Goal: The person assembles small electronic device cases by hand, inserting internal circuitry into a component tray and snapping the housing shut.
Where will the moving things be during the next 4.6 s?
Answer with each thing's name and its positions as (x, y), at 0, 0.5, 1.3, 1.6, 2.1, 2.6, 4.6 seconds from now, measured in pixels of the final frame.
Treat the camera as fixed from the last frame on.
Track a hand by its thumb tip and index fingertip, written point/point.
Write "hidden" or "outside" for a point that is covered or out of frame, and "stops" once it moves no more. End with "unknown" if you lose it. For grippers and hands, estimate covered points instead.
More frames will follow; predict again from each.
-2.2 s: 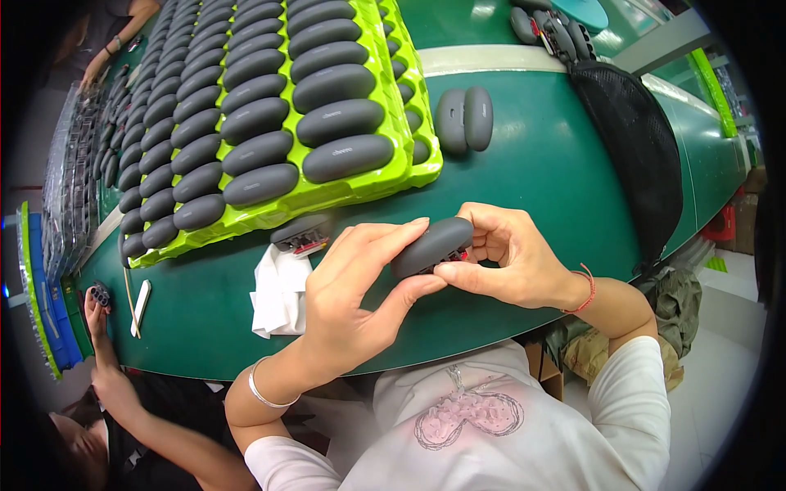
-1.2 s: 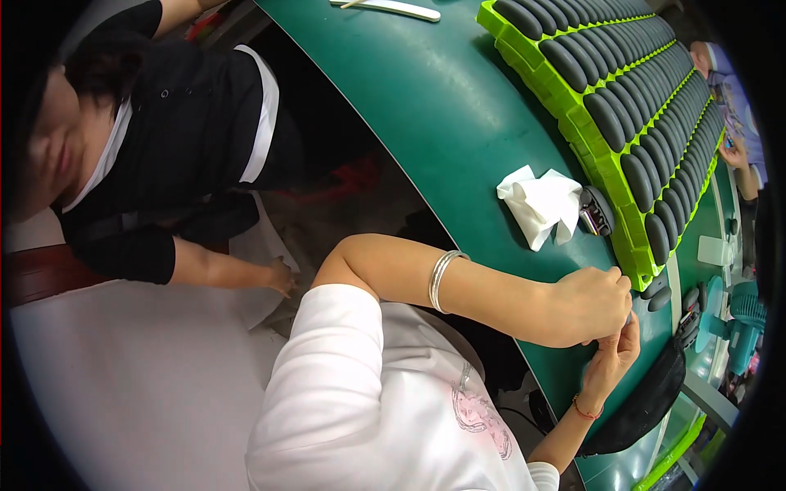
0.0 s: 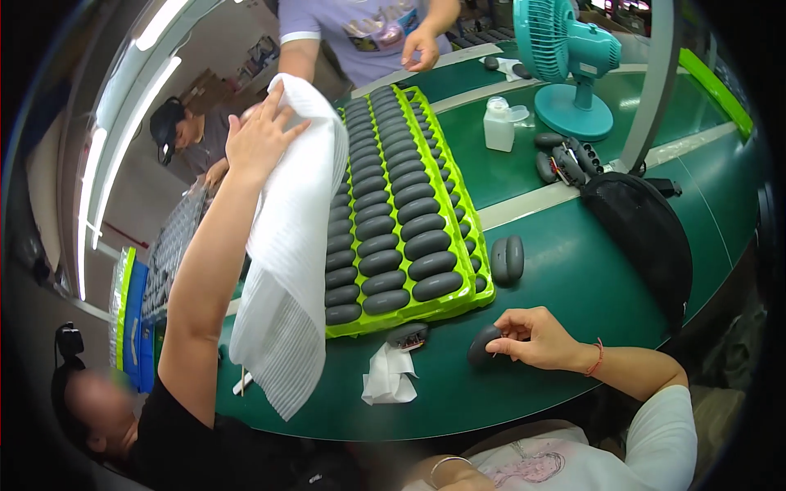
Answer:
gray earbud case insert with lid and circuitry: (485, 345) (475, 339) (481, 329) (480, 341) (472, 360) (467, 366) hidden
gray earbud case insert with lid and circuitry: (408, 335) (408, 335) (408, 335) (408, 335) (408, 335) (408, 341) (475, 360)
left hand: (233, 105)/(277, 89) (416, 351)/(401, 307) (479, 357)/(473, 317) (487, 355)/(476, 324) (474, 371)/(462, 352) (417, 350)/(402, 329) (447, 373)/(468, 337)
right hand: (490, 350)/(495, 344) (486, 340)/(489, 337) (496, 313)/(492, 338) (492, 322)/(494, 345) (484, 367)/(480, 352) (479, 384)/(473, 364) (496, 375)/(484, 354)

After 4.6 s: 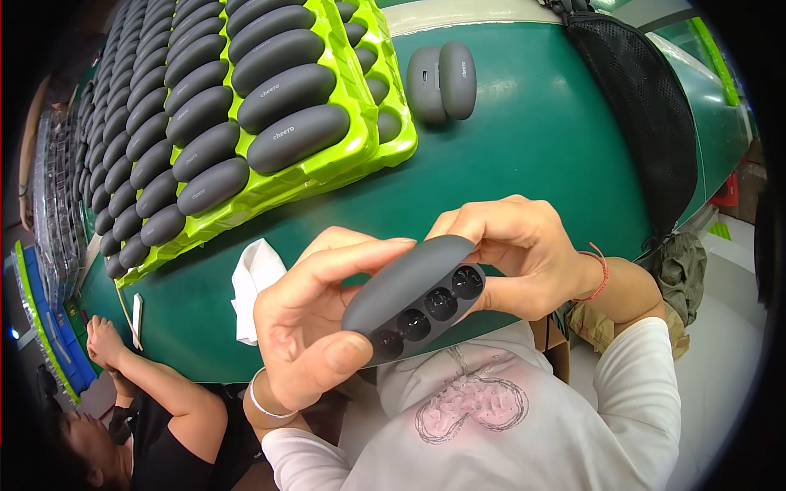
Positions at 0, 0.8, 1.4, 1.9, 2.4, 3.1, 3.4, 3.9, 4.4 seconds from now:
gray earbud case insert with lid and circuitry: (414, 298) (414, 258) (410, 269) (411, 286) (416, 271) (432, 269) (423, 289) (436, 279) (396, 268)
left hand: (362, 365)/(393, 241) (293, 276)/(369, 224) (410, 289)/(394, 232) (363, 272)/(395, 255) (368, 269)/(388, 239) (407, 289)/(408, 228) (410, 297)/(414, 244) (415, 291)/(416, 235) (388, 295)/(357, 217)
right hand: (453, 311)/(429, 277) (435, 276)/(435, 242) (440, 250)/(422, 213) (437, 307)/(404, 231) (433, 307)/(419, 228) (435, 314)/(442, 225) (434, 331)/(439, 238) (434, 322)/(450, 238) (424, 302)/(422, 232)

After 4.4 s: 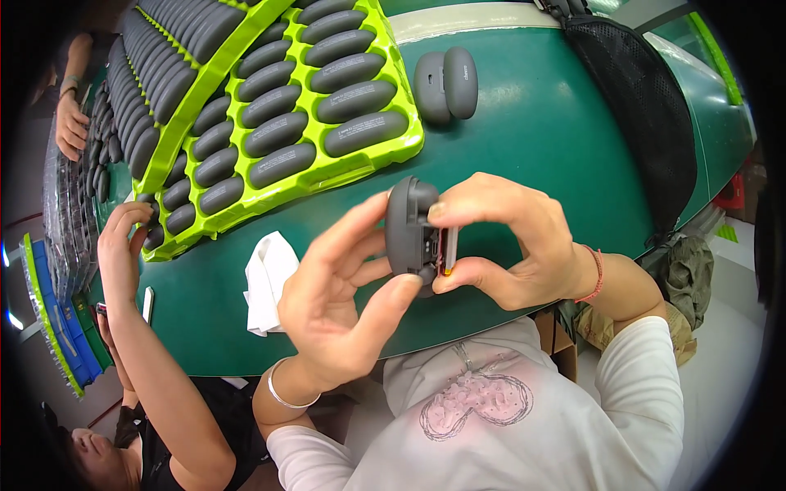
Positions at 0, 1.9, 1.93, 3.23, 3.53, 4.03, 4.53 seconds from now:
gray earbud case insert with lid and circuitry: (418, 237) (401, 225) (404, 226) (377, 207) (389, 226) (388, 228) (375, 214)
gray case bottom shell: (356, 101) (440, 165) (444, 174) (422, 185) (431, 202) (443, 197) (438, 196)
left hand: (405, 276)/(378, 198) (413, 268)/(384, 188) (413, 265)/(384, 187) (387, 252)/(358, 182) (398, 277)/(368, 197) (396, 274)/(359, 201) (379, 250)/(354, 181)
right hand: (440, 282)/(439, 212) (462, 193)/(420, 141) (460, 199)/(422, 146) (457, 247)/(428, 161) (451, 275)/(407, 133) (453, 253)/(420, 128) (456, 242)/(417, 134)

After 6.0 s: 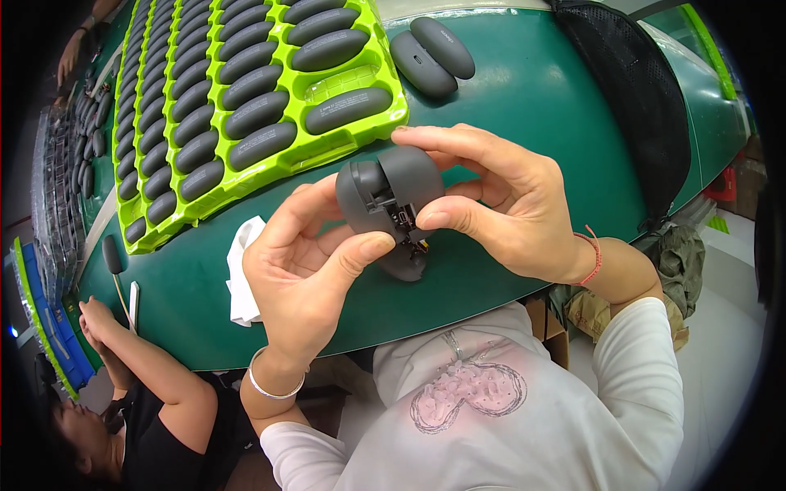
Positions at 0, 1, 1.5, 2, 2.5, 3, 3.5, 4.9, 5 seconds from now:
gray earbud case insert with lid and circuitry: (368, 199) (371, 200) (371, 198) (376, 221) (368, 204) (371, 209) (383, 178) (400, 212) (404, 216)
gray case bottom shell: (414, 180) (407, 191) (407, 192) (417, 217) (406, 200) (408, 206) (410, 192) (410, 238) (412, 243)
left hand: (383, 245)/(350, 175) (390, 239)/(363, 179) (385, 241)/(359, 172) (389, 252)/(384, 176) (374, 239)/(353, 172) (380, 244)/(362, 180) (402, 233)/(353, 162) (409, 257)/(377, 185) (411, 259)/(381, 187)
right hand: (423, 213)/(403, 137) (418, 228)/(389, 138) (417, 235)/(391, 136) (428, 286)/(384, 150) (414, 248)/(382, 145) (417, 247)/(387, 156) (418, 218)/(400, 111) (417, 262)/(396, 174) (418, 263)/(402, 178)

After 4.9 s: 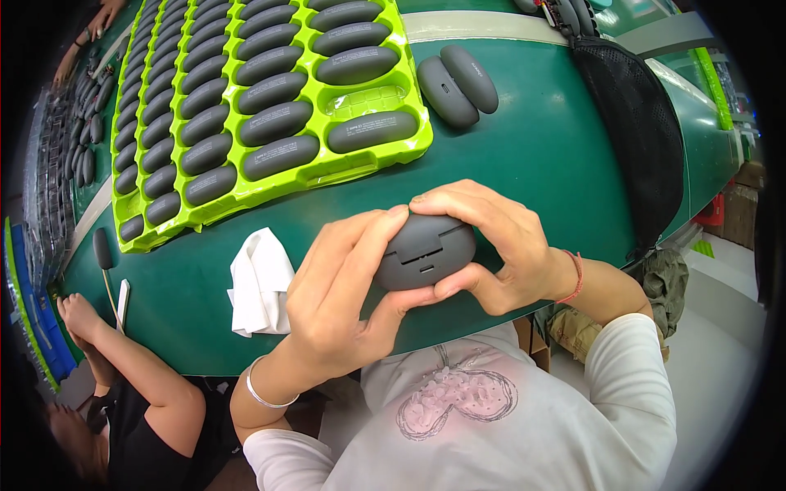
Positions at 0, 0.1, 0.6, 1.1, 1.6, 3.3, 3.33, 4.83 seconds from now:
gray earbud case insert with lid and circuitry: (421, 239) (424, 244) (418, 247) (413, 219) (425, 241) (422, 261) (422, 261) (421, 212)
gray case bottom shell: (429, 265) (430, 269) (424, 271) (419, 243) (429, 263) (435, 282) (434, 282) (430, 236)
left hand: (423, 281)/(404, 213) (425, 282)/(406, 216) (417, 286)/(405, 222) (414, 267)/(392, 195) (432, 285)/(410, 218) (356, 274)/(376, 210) (356, 274)/(376, 211) (368, 245)/(366, 185)
right hand: (431, 287)/(424, 205) (432, 288)/(428, 209) (429, 284)/(425, 218) (428, 264)/(418, 187) (427, 290)/(428, 213) (448, 293)/(407, 229) (449, 294)/(409, 231) (432, 259)/(426, 204)

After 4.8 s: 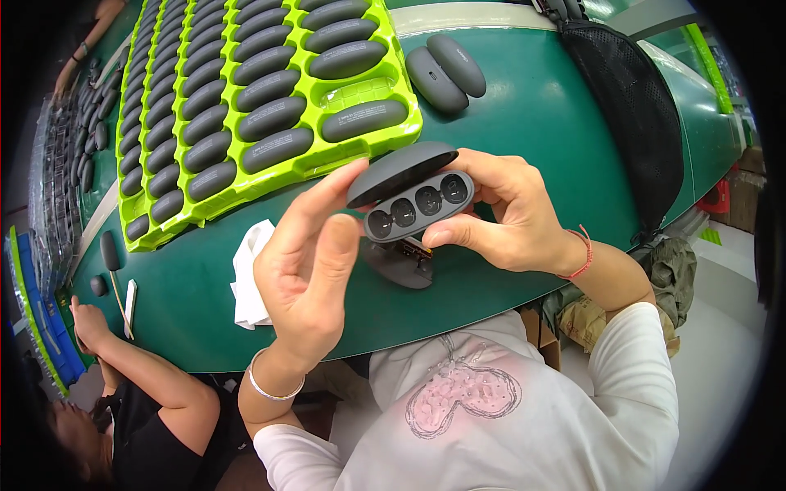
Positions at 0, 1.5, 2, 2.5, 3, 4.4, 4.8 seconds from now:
gray earbud case insert with lid and circuitry: (400, 264) (400, 264) (400, 264) (400, 264) (400, 264) (408, 253) (418, 234)
gray earbud case insert with lid and circuitry: (411, 193) (418, 190) (421, 193) (430, 180) (437, 125) (359, 118) (359, 118)
gray case bottom shell: (421, 216) (427, 208) (429, 210) (433, 192) (436, 137) (361, 127) (361, 127)
gray case bottom shell: (364, 120) (364, 120) (364, 120) (364, 120) (363, 119) (374, 187) (381, 200)
left hand: (358, 225)/(356, 168) (405, 240)/(398, 189) (407, 238)/(405, 202) (330, 179)/(323, 148) (365, 128)/(356, 95) (372, 211)/(359, 146) (370, 222)/(377, 181)
right hand: (425, 239)/(417, 185) (440, 236)/(399, 149) (438, 249)/(405, 152) (439, 207)/(420, 147) (462, 127)/(435, 117) (415, 278)/(411, 225) (433, 264)/(412, 200)

